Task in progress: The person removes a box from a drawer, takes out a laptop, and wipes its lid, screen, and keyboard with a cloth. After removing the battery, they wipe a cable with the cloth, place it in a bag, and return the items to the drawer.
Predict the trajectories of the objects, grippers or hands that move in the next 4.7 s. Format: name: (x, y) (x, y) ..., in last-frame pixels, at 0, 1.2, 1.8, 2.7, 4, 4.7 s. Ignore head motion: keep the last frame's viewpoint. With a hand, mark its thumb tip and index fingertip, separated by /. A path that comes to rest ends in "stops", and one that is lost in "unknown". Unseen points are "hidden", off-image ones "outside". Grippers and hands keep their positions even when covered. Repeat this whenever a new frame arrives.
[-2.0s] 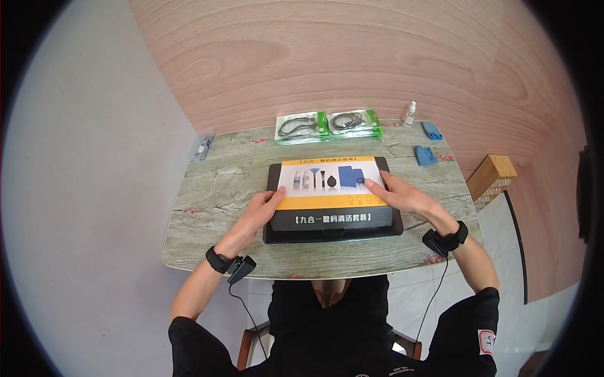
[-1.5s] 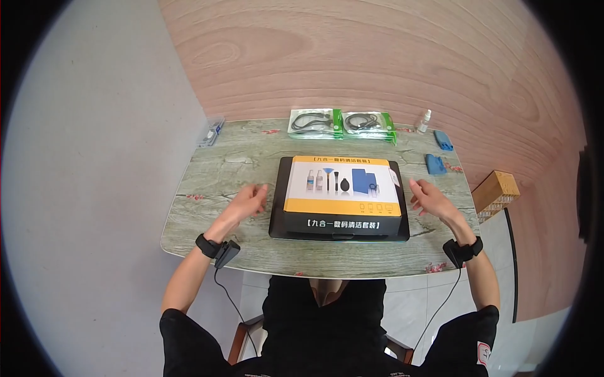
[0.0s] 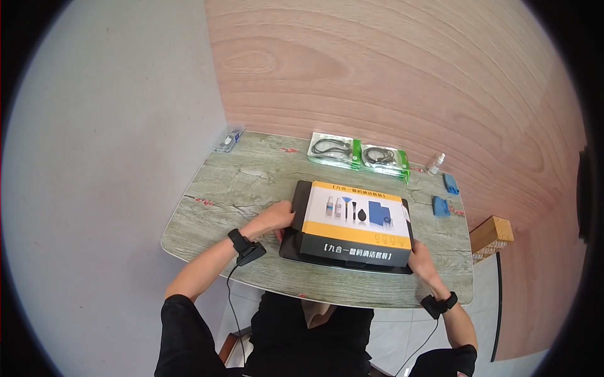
yellow, white and black cleaning kit box: (357, 221) (240, 195) (210, 190) stops
black laptop: (349, 233) (237, 214) (211, 210) (213, 210) (216, 204) (217, 203)
left hand: (302, 211)/(289, 220) (193, 226)/(201, 239) (185, 232)/(197, 241) (185, 232)/(195, 253) (183, 236)/(188, 258) (317, 162)/(307, 148)
right hand: (406, 246)/(407, 249) (289, 165)/(295, 171) (249, 149)/(253, 153) (257, 141)/(259, 152) (271, 138)/(273, 150) (364, 194)/(368, 193)

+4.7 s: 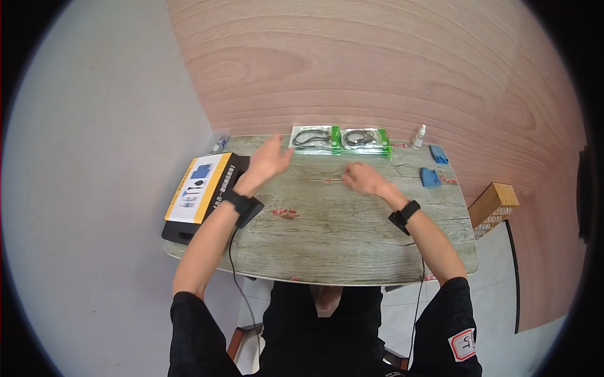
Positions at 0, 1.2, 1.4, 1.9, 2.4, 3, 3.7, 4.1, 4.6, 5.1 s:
stack of green-topped bags with coiled cables: (364, 140) (358, 139) (324, 148) (270, 158) stops
stack of green-topped cable bags: (314, 144) (297, 168) (286, 193) (270, 205) (272, 204) (267, 215) (255, 212) stops
clear plastic bag with green top: (314, 138) (301, 170) (293, 195) (280, 205) (297, 207) (367, 212) (356, 208) (355, 192) (352, 199) (344, 197)
black multi-head USB cable: (311, 139) hidden hidden hidden (291, 206) (365, 215) (353, 210) (354, 196) (357, 203) (351, 205)
left hand: (290, 150)/(279, 140) (302, 175)/(302, 178) (295, 203)/(294, 207) (282, 217)/(280, 215) (320, 220)/(309, 214) (303, 220)/(290, 194) (321, 212)/(311, 183) (353, 213)/(354, 178) (354, 212)/(366, 184) (348, 213)/(360, 182)
right hand: (343, 174)/(349, 173) (362, 143)/(361, 144) (331, 150)/(329, 148) (289, 161)/(293, 170) (318, 190)/(322, 202) (386, 204)/(394, 197) (375, 202)/(386, 205) (375, 198)/(375, 204) (373, 211)/(367, 205) (360, 214)/(358, 208)

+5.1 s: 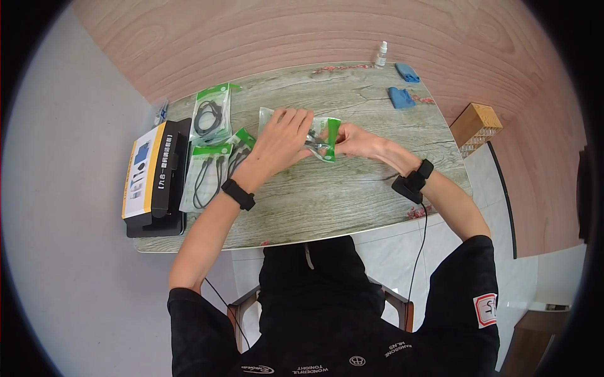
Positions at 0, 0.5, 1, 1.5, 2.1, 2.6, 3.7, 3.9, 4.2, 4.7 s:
clear plastic bag with green top: (300, 135) (272, 133) (221, 134) (233, 139) stops
black multi-head USB cable: (310, 142) (307, 133) (313, 143) (313, 143) (309, 117) (295, 106) (295, 97) (299, 102) (294, 90) (298, 102)
blue cleaning cloth: (401, 97) (401, 97) (401, 97) (396, 94) (341, 87) (308, 83) (318, 83) (314, 93) (323, 93) (311, 91)
left hand: (307, 153)/(313, 113) (285, 151)/(286, 109) (251, 147)/(240, 110) (295, 140)/(286, 134) (306, 103)/(302, 112) (301, 84)/(298, 97) (295, 73)/(298, 84) (304, 78)/(307, 90) (288, 64)/(291, 76) (294, 72)/(296, 88)
right hand: (322, 152)/(319, 145) (328, 144)/(335, 149) (334, 142)/(347, 139) (389, 100)/(397, 94) (353, 78)/(350, 80) (311, 69)/(303, 72) (315, 71)/(313, 84) (306, 79)/(309, 93) (313, 81)/(316, 96) (301, 81)/(301, 96)

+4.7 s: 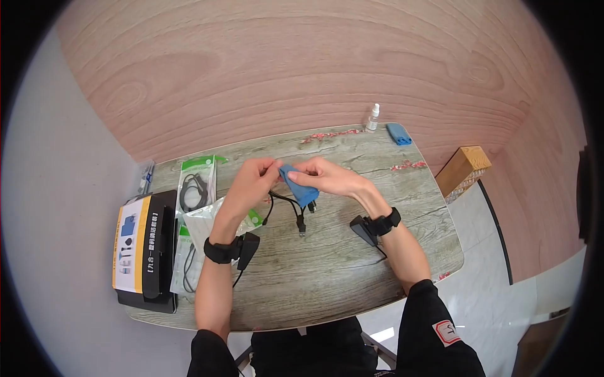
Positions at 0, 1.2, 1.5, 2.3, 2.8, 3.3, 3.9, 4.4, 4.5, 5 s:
clear plastic bag with green top: (221, 222) (221, 222) (221, 222) (221, 222) (221, 222) (221, 222) (221, 222) (223, 218) (225, 216) (238, 195)
black multi-head USB cable: (286, 196) (283, 163) (270, 163) (258, 157) (283, 185) (284, 208) (299, 209) (340, 171) (354, 156) (382, 141)
blue cleaning cloth: (300, 186) (300, 192) (316, 182) (333, 178) (336, 173) (338, 167) stops
left hand: (282, 163)/(284, 178) (278, 151)/(280, 162) (252, 142)/(257, 149) (246, 140)/(251, 154) (270, 148)/(263, 177) (242, 165)/(259, 192) (277, 159)/(267, 191) (270, 228)/(242, 183) (261, 239)/(233, 189) (271, 219)/(257, 171)
right hand: (289, 176)/(289, 190) (293, 193)/(306, 194) (309, 181)/(326, 185) (326, 183)/(332, 177) (297, 163)/(287, 176) (291, 191)/(273, 220) (308, 187)/(288, 196) (347, 159)/(349, 185) (364, 144)/(364, 171) (393, 128)/(393, 154)

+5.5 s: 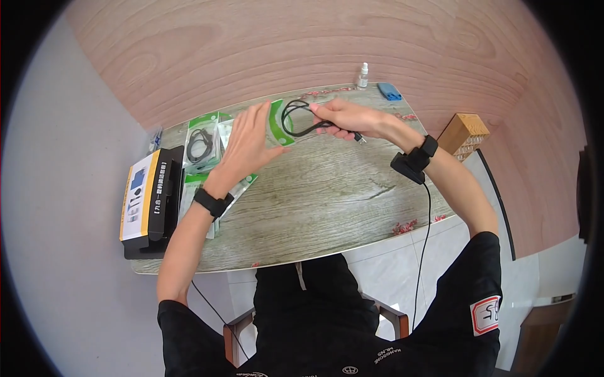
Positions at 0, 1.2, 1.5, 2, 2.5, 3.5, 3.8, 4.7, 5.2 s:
clear plastic bag with green top: (257, 130) (267, 144) (268, 146) (271, 144) (278, 134) (300, 95) (304, 94) (309, 96) (309, 96)
black multi-head USB cable: (308, 121) (291, 133) (290, 134) (270, 145) (274, 137) (295, 97) (299, 96) (305, 96) (305, 96)
left hand: (284, 149)/(270, 101) (296, 153)/(269, 117) (299, 159)/(275, 117) (302, 158)/(281, 116) (315, 145)/(279, 105) (315, 172)/(286, 139) (315, 172)/(285, 140) (238, 164)/(217, 159) (223, 195)/(210, 169)
right hand: (311, 105)/(322, 132) (298, 108)/(302, 118) (309, 123)/(313, 129) (299, 129)/(296, 133) (305, 129)/(304, 129) (301, 111)/(306, 92) (307, 110)/(311, 91) (313, 130)/(310, 115) (239, 177)/(245, 168)

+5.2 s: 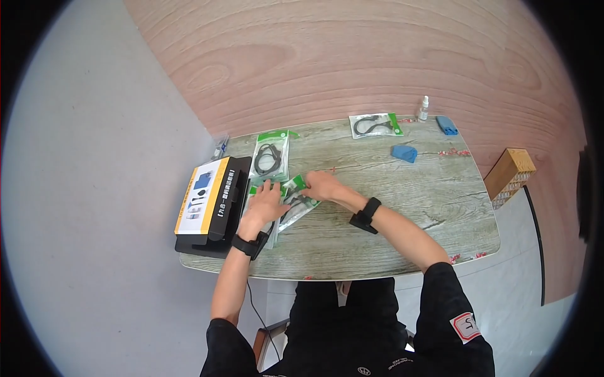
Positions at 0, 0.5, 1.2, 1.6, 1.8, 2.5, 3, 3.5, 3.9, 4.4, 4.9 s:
clear plastic bag with green top: (296, 201) (342, 186) (346, 170) (342, 168) (335, 167) (329, 179) (298, 184) (293, 194) stops
black multi-head USB cable: (294, 202) (337, 188) (344, 174) (340, 174) (333, 174) (328, 184) (360, 186) (354, 182) (361, 188) (361, 174) (348, 159)
left hand: (287, 209)/(277, 184) (331, 208)/(312, 170) (329, 155)/(328, 168) (321, 152)/(323, 169) (304, 147)/(317, 155) (297, 163)/(310, 163) (270, 173)/(276, 176) (336, 169)/(323, 175) (346, 185)/(338, 184) (347, 166)/(344, 167) (344, 147)/(344, 143)
right hand: (304, 195)/(310, 187) (361, 174)/(373, 175) (374, 167)/(361, 172) (373, 172)/(364, 167) (372, 184)/(363, 165) (353, 185)/(347, 181) (375, 178)/(372, 180) (372, 169)/(369, 172) (373, 175)/(374, 179) (403, 143)/(411, 142) (404, 157)/(402, 145)

